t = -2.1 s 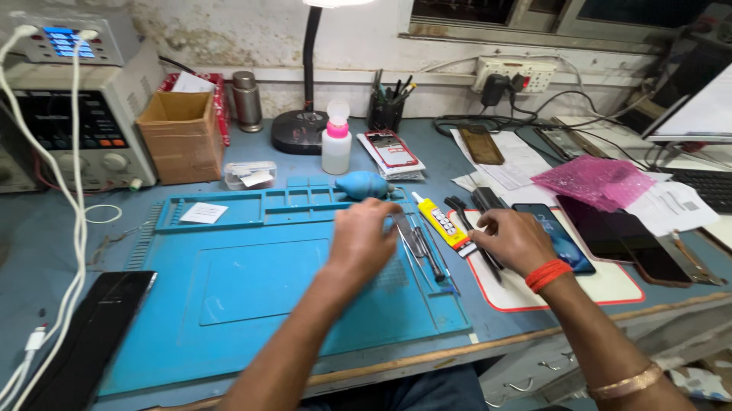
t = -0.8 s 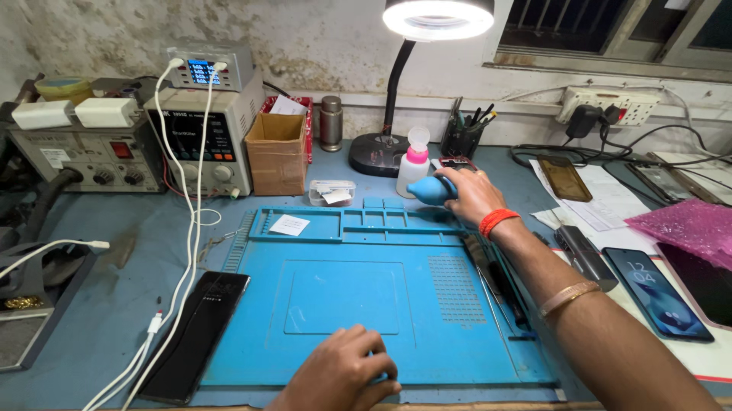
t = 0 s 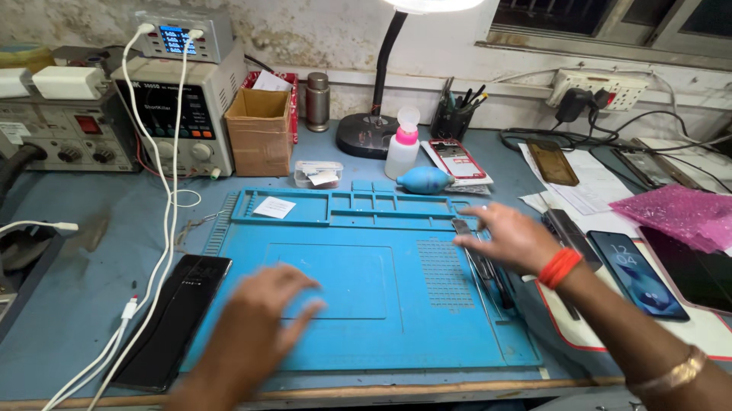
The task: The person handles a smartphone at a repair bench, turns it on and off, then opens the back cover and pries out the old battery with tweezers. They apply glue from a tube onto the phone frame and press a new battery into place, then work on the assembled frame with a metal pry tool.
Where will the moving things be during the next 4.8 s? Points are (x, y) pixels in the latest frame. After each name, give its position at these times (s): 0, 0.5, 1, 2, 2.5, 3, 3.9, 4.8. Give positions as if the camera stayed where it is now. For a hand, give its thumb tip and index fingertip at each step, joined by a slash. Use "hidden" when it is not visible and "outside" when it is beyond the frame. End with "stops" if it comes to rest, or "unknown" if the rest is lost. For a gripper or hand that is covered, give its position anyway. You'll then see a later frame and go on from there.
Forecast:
large black smartphone: (174, 320) (127, 283) (198, 274) (143, 227) stops
red phone back cover: (456, 159) (456, 159) (456, 159) (456, 159) (456, 159) (456, 159) (456, 159) (398, 88)
thin precision screwdriver: (485, 272) hidden hidden hidden (477, 287) (487, 269) hidden hidden
left hand: (315, 313)/(310, 295) (150, 265)/(108, 214) (244, 251)/(212, 223) (189, 302)/(164, 270) (207, 284)/(179, 260) (242, 263)/(217, 239) (285, 221)/(272, 195) (277, 156)/(258, 140)
right hand: (459, 241)/(464, 211) (526, 234)/(520, 209) (500, 261)/(486, 235) (448, 268)/(455, 248) (466, 257)/(472, 236) (485, 260)/(486, 236) (431, 192)/(434, 174) (410, 119)/(418, 101)

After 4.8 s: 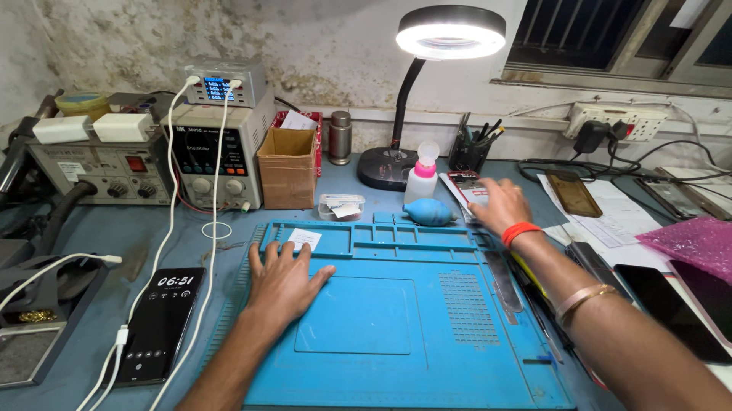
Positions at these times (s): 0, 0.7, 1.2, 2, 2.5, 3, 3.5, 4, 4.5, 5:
red phone back cover: (469, 187) (471, 182) (483, 182) (371, 205) (306, 214) (309, 219) (317, 223) (333, 228) (332, 223) (317, 222)
white packet with handwriting: hidden hidden (476, 171) (476, 171) (476, 171) (476, 171) (491, 175) (507, 182) (415, 175) (370, 219)
left hand: (329, 269)/(305, 245) (329, 226)/(305, 212) (340, 224)/(327, 209) (260, 195)/(250, 184) (263, 205)/(259, 197) (272, 216)/(261, 207) (295, 219)/(275, 201) (316, 225)/(292, 199) (317, 217)/(296, 194) (335, 220)/(314, 203)
right hand: (470, 208)/(479, 186) (468, 200)/(488, 182) (487, 200)/(508, 174) (408, 231)/(409, 181) (341, 231)/(335, 191) (351, 234)/(343, 198) (482, 197)/(506, 177) (515, 197)/(530, 184) (444, 211)/(440, 174) (402, 242)/(400, 214)

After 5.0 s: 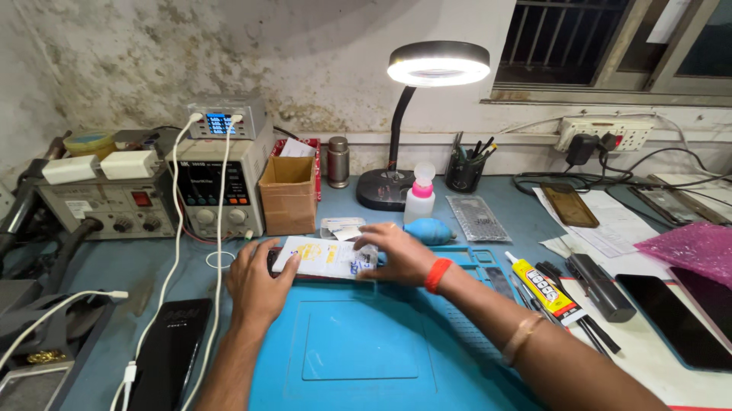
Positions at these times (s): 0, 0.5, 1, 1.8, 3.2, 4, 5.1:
red phone back cover: (277, 263) hidden hidden (311, 285) stops
white packet with handwriting: (326, 258) (335, 261) (345, 265) (375, 280) stops
clear bubble wrap sleeve: (477, 218) (473, 215) (495, 198) (524, 344) (466, 358) (432, 365) (398, 385)
phone frame with battery: (477, 218) (473, 215) (494, 197) (496, 328) (494, 343) (486, 338) (489, 368)
phone motherboard with copper shield: hidden hidden hidden hidden (428, 334) (416, 336) (410, 360)
left hand: (296, 258)/(276, 242) (315, 262)/(297, 241) (320, 269)/(303, 247) (515, 370)/(469, 269) (421, 374)/(446, 297) (388, 375)/(412, 300) (349, 392)/(382, 325)
right hand: (364, 277)/(360, 249) (460, 232)/(489, 215) (491, 218)/(510, 198) (496, 391)/(488, 335) (532, 326)/(519, 330) (538, 326)/(519, 325) (527, 362)/(514, 314)

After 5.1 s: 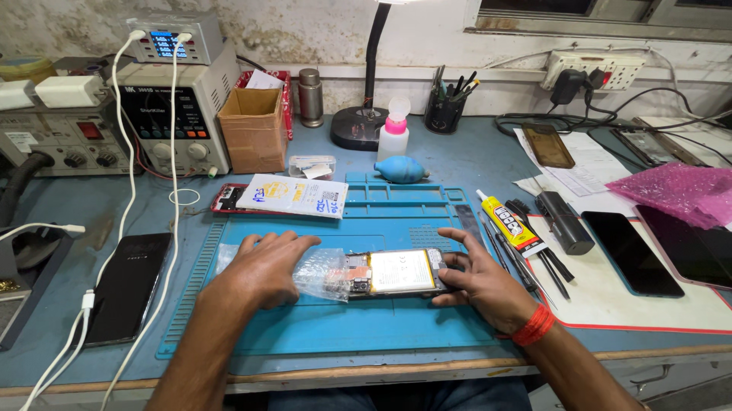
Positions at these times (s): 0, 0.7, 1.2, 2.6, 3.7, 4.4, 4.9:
clear bubble wrap sleeve: (292, 272) (267, 245) (303, 216) (259, 180) (265, 171) (466, 143) (493, 166)
phone frame with battery: (398, 272) (406, 271) (409, 272) (418, 268) (424, 265) (430, 260) (419, 265)
phone motherboard with copper shield: (349, 276) (364, 274) (364, 274) (364, 274) (364, 274) (364, 274) (373, 270)
left hand: (277, 294)/(315, 241) (257, 278)/(277, 221) (305, 245)/(306, 183) (280, 215)/(296, 197) (284, 176)/(294, 178) (402, 226)/(410, 144) (372, 290)/(382, 238)
right hand: (438, 270)/(438, 232) (452, 274)/(445, 233) (458, 275)/(456, 252) (460, 271)/(456, 246) (464, 268)/(460, 239) (493, 172)/(507, 154) (453, 238)/(448, 188)

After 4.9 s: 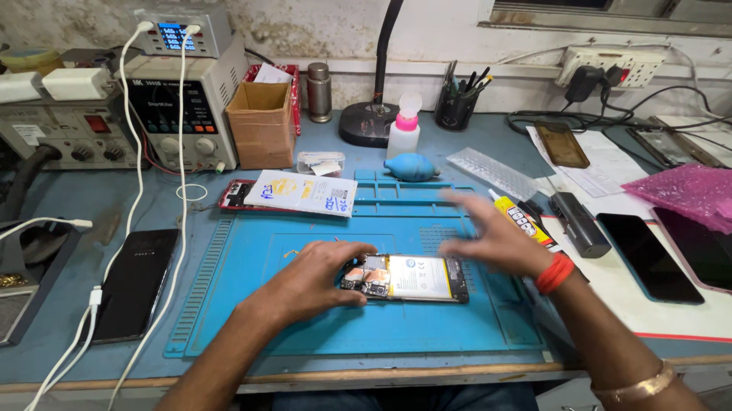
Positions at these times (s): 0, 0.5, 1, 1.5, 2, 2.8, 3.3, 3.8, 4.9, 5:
phone frame with battery: (412, 279) (409, 276) (419, 258) (400, 255) (377, 253) (381, 256) (402, 283) (409, 277) (406, 269) (406, 269)
phone motherboard with copper shield: (366, 280) (351, 261) (259, 241) (263, 246) stops
silver metal tweezers: hidden (552, 287) (552, 287) (552, 287) (556, 273) (561, 259) (478, 240) (473, 264) (493, 257) (499, 248)
left hand: (362, 305)/(373, 250) (341, 281)/(353, 225) (258, 256)/(250, 213) (362, 256)/(342, 228) (375, 243)/(381, 234) (385, 252)/(374, 212) (407, 283)/(408, 231) (399, 320)/(400, 235) (391, 298)/(413, 237) (394, 298)/(413, 239)
right hand: (448, 250)/(445, 197) (425, 309)/(408, 246) (422, 294)/(429, 225) (398, 286)/(425, 234) (511, 253)/(518, 236) (553, 258)/(554, 247) (464, 254)/(454, 258) (458, 260)/(463, 279) (491, 250)/(483, 242) (487, 257)/(491, 244)

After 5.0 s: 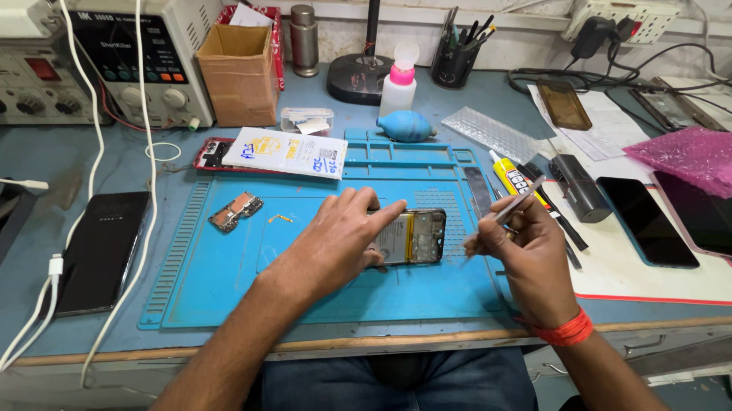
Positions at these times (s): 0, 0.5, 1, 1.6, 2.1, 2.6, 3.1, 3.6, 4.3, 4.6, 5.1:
phone frame with battery: (395, 237) (397, 239) (403, 255) (408, 251) (412, 251) (415, 248) (416, 249) (417, 251) (417, 255) (421, 257) (425, 261)
silver metal tweezers: (503, 213) (494, 231) (490, 254) (491, 248) (496, 256) (513, 265) (492, 255) (486, 257) (465, 233) (463, 240) (469, 239)
left hand: (380, 270)/(403, 203) (390, 276)/(406, 199) (390, 292)/(412, 220) (396, 289)/(416, 222) (400, 288)/(418, 221) (402, 286)/(419, 215) (397, 276)/(427, 218) (400, 277)/(427, 220) (402, 280)/(428, 227) (404, 282)/(430, 231) (411, 286)/(435, 234)
right hand: (487, 224)/(492, 209) (481, 234)/(483, 224) (478, 260)/(481, 249) (483, 253)/(486, 245) (485, 260)/(489, 251) (497, 266)/(503, 257) (476, 260)/(474, 249) (470, 260)/(469, 252) (454, 233)/(454, 236) stops

